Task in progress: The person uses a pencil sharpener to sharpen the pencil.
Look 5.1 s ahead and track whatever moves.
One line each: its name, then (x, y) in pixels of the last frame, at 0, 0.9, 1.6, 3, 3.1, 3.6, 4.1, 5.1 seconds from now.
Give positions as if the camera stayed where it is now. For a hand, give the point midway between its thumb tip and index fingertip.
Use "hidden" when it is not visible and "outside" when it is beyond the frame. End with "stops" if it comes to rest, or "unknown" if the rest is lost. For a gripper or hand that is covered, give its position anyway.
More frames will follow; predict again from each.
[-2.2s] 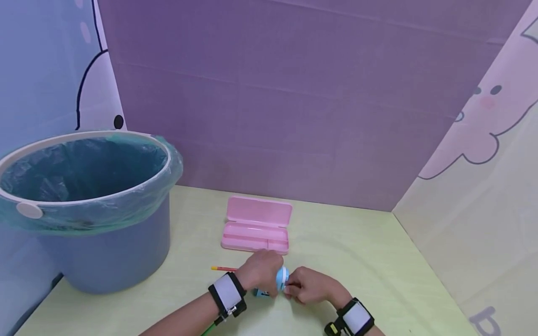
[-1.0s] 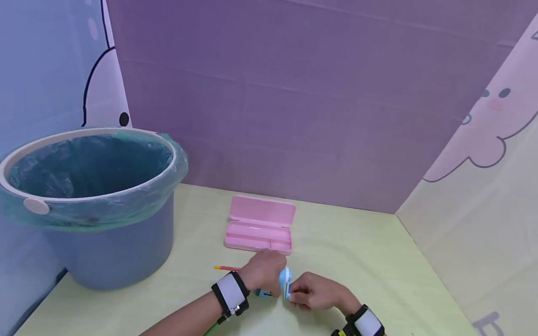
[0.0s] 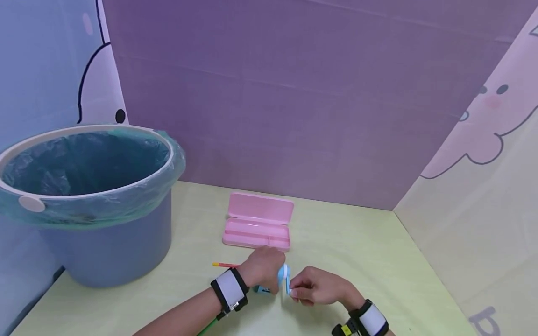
right hand: (291, 290) (294, 285) (294, 280) (294, 267) (293, 266) (292, 261) (291, 256) (287, 253)

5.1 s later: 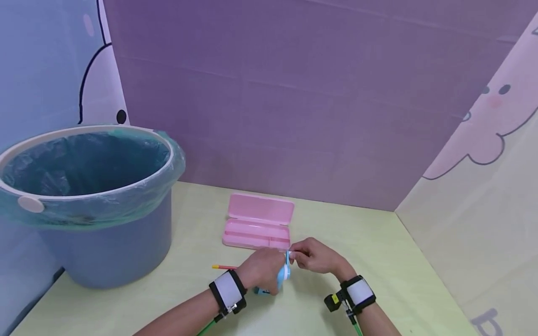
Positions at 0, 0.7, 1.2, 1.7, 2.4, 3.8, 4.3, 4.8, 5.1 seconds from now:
right hand: (287, 254) (285, 258) (286, 260) (286, 265) (287, 273) (286, 288) (287, 291) stops

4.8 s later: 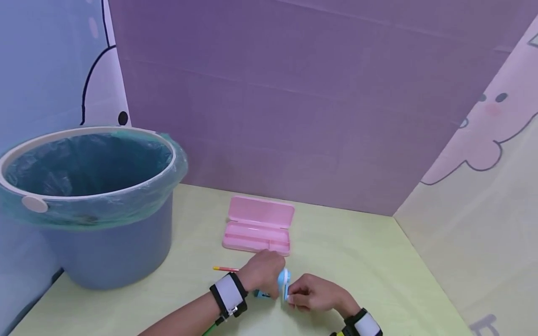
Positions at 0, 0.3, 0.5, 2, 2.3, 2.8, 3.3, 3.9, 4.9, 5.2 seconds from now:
right hand: (288, 295) (288, 296) (289, 296) (293, 290) (293, 289) (294, 283) (294, 277) (293, 266) (292, 263) (291, 262)

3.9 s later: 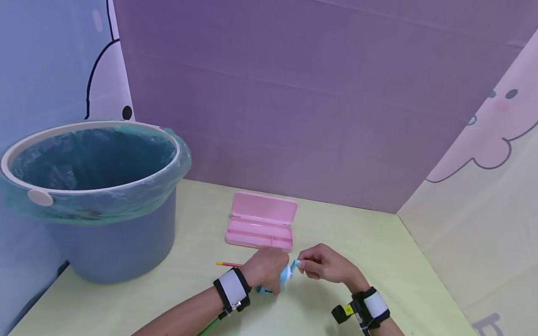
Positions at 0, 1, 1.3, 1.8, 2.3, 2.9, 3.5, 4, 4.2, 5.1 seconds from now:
right hand: (295, 263) (294, 259) (294, 259) (293, 257) (292, 255) (290, 254) (289, 257) (288, 260) (289, 261) (288, 272)

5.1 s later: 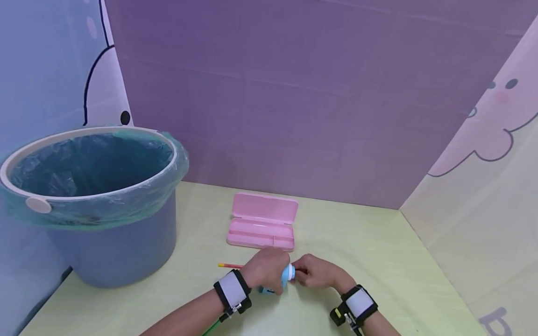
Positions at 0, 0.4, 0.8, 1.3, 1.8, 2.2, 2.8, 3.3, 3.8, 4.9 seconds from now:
right hand: (289, 271) (290, 274) (290, 277) (290, 281) (290, 287) (291, 291) (294, 292) (295, 293) (296, 291) (298, 280)

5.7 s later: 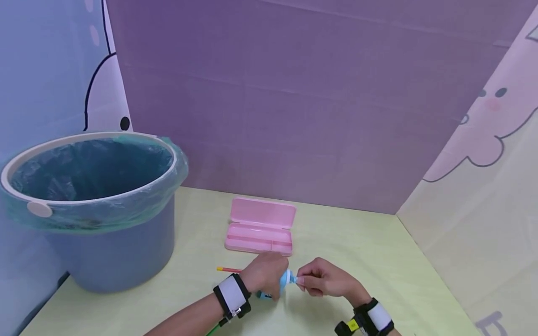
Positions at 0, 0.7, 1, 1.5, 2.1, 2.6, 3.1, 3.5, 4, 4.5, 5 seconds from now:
right hand: (297, 279) (297, 272) (296, 267) (294, 263) (292, 259) (290, 259) (288, 260) (288, 261) (288, 264) (288, 269) (287, 278)

